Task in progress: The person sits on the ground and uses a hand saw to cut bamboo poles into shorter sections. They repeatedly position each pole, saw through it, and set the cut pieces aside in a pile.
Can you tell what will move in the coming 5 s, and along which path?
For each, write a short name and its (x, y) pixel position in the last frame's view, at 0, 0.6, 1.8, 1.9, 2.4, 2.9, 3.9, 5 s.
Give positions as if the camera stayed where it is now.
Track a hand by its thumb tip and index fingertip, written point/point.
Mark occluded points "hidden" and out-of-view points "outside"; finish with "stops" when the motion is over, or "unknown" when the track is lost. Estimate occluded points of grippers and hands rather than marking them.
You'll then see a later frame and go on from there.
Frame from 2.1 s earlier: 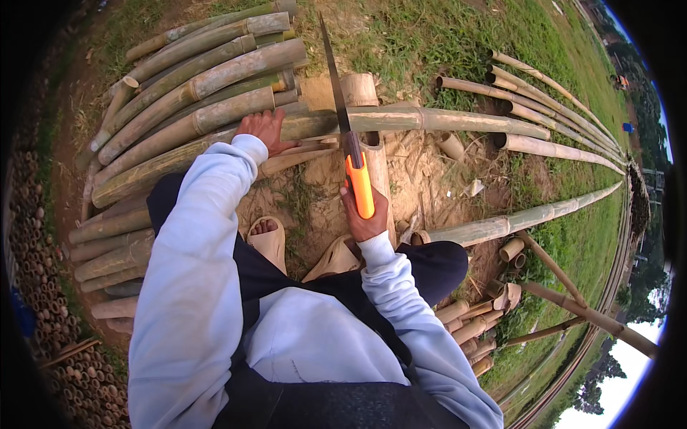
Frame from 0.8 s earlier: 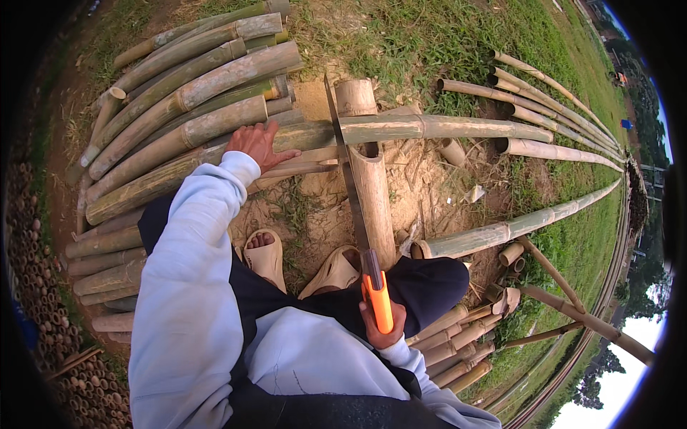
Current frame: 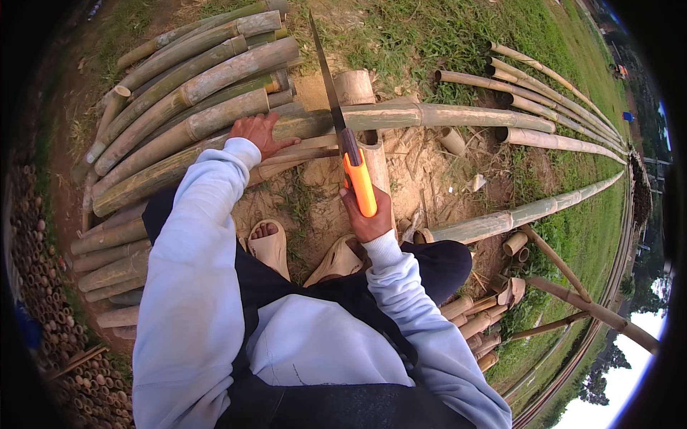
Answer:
thin tan bamboo measuring stick: (274, 160) (288, 158) (190, 193) (184, 198) (154, 215) (50, 315) (133, 320) (131, 298)
left hand: (296, 145)/(271, 124) (294, 148)/(277, 122) (254, 178)/(259, 156) (247, 180)/(248, 155) (178, 200)/(161, 179) unknown
right hand: (343, 191)/(348, 195) (346, 192)/(346, 189) (355, 183)/(355, 189) (355, 181)/(355, 190) (352, 178)/(355, 189) (350, 179)/(353, 189) (349, 183)/(351, 188) (342, 207)/(344, 203)

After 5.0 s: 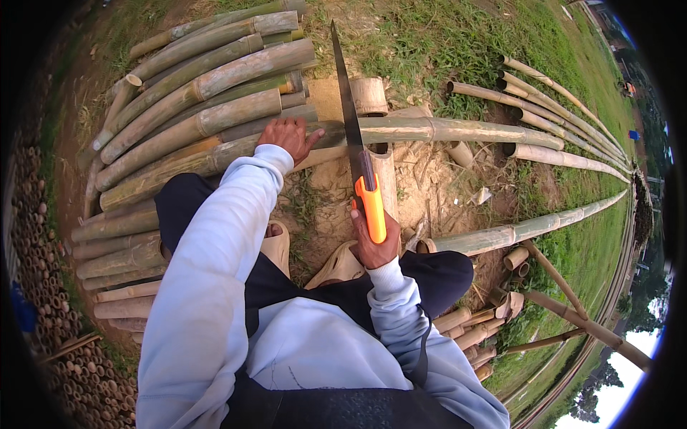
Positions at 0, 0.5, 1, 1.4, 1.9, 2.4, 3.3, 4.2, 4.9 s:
hand saw with orange handle: (357, 150) (356, 142) (359, 154) (363, 218) (367, 231) (367, 234) (360, 184) (356, 145) (357, 183)
left hand: (322, 130)/(297, 124) (318, 146)/(300, 119) (322, 143)/(299, 123) (317, 119)/(297, 124) (318, 119)/(297, 125) (316, 120)/(296, 123) (314, 117)/(295, 118) (321, 117)/(302, 117) (314, 122)/(295, 124)
right hand: (352, 213)/(355, 209) (349, 201)/(353, 204) (354, 215)/(358, 225) (362, 293)/(365, 281) (365, 306)/(369, 299) (364, 308)/(369, 307) (355, 251)/(361, 255) (348, 206)/(354, 213) (352, 253)/(358, 254)

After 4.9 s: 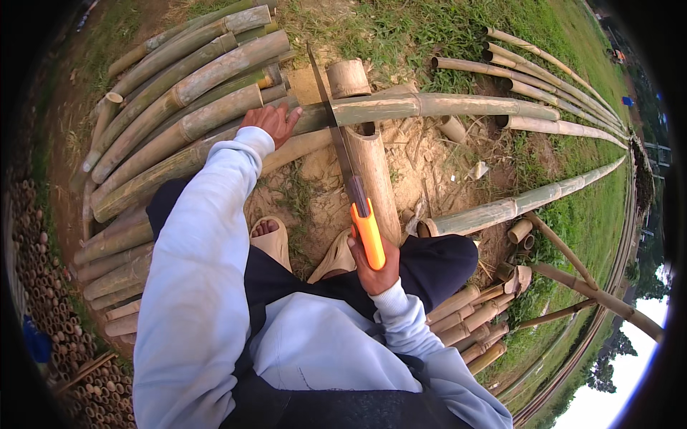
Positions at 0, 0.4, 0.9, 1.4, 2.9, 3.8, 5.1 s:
hand saw with orange handle: (348, 169) (345, 142) (347, 133) (347, 122) (363, 213) (340, 135) (355, 189)
left hand: (298, 113)/(280, 118) (307, 109)/(286, 119) (308, 102)/(288, 114) (309, 103)/(290, 116) (303, 107)/(285, 117) stops
right hand: (350, 241)/(356, 242) (345, 208)/(352, 204) (351, 193)/(357, 196) (343, 184)/(350, 188) (368, 277)/(372, 265) (339, 198)/(347, 200) (353, 255)/(362, 248)

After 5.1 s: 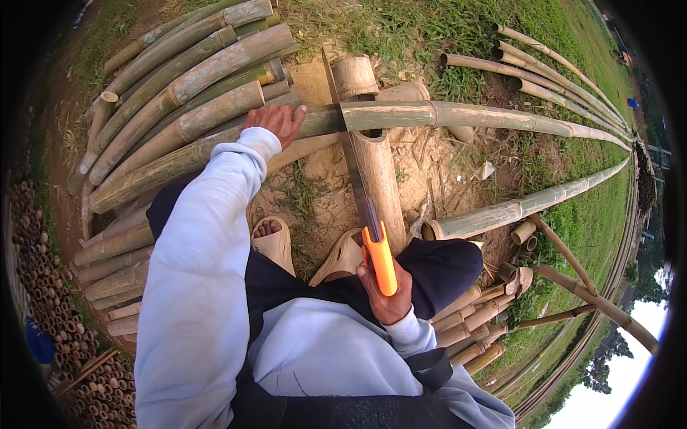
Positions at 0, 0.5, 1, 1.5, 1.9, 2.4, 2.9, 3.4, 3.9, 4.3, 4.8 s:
hand saw with orange handle: (361, 193) (366, 218) (354, 186) (353, 176) (349, 144) (344, 134) (351, 129) (350, 144) (354, 163) (359, 218) (363, 211)
right hand: (358, 262)/(366, 254) (370, 289)/(376, 281) (354, 259)/(360, 255) (355, 251)/(360, 247) (345, 214)/(353, 219) (338, 203)/(344, 203) (343, 200)/(350, 205) (348, 214)/(355, 218) (351, 234)/(357, 234) (360, 284)/(366, 267) (359, 276)/(364, 269)

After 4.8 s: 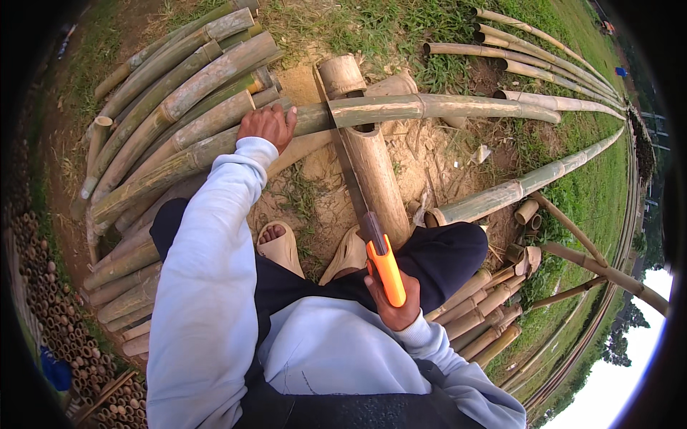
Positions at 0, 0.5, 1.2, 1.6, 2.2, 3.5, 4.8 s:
hand saw with orange handle: (363, 204) (366, 208) (349, 150) (362, 202) (352, 168) (345, 158) (356, 191)
long green bamboo pole: (397, 106) (397, 105) (406, 105) (399, 105) (402, 105) (416, 107) (409, 108)
right hand: (366, 269)/(370, 261) (372, 272)/(376, 260) (353, 217)/(360, 218) (370, 264)/(372, 255) (357, 232)/(364, 232) (344, 226)/(353, 225) (360, 249)/(363, 240)

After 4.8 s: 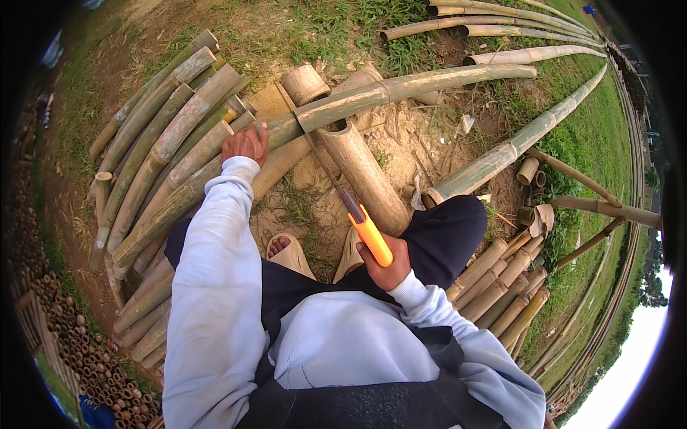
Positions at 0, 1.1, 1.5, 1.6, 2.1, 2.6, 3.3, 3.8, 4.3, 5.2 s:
hand saw with orange handle: (340, 188) (357, 136) (352, 126) (350, 127) (379, 124) (360, 116) (346, 124) (409, 96) (546, 168) (474, 111)
long green bamboo pole: (368, 97) (399, 85) (399, 85) (399, 85) (399, 85) (399, 85) (399, 85) (399, 85) (429, 79) (322, 117)
thick green bamboo section: hidden (172, 195) (134, 198) (125, 189) (154, 108) (148, 128) (141, 130) stops
left hand: (263, 124)/(251, 137) (184, 145)/(185, 154) (154, 107)/(155, 124) (153, 87)/(152, 109) (216, 33)/(210, 50) (179, 74)/(170, 74) (124, 133)/(114, 134) (216, 84)/(215, 77) (361, 115)/(352, 87) (185, 191)/(174, 159)
right hand: (356, 241)/(357, 232) (385, 211)/(386, 211) (385, 203)/(386, 207) (384, 203)/(385, 208) (399, 203)/(400, 205) (386, 195)/(387, 200) (374, 196)/(377, 202) (424, 176)/(421, 182) (514, 233)/(512, 233) (471, 203)/(463, 205)

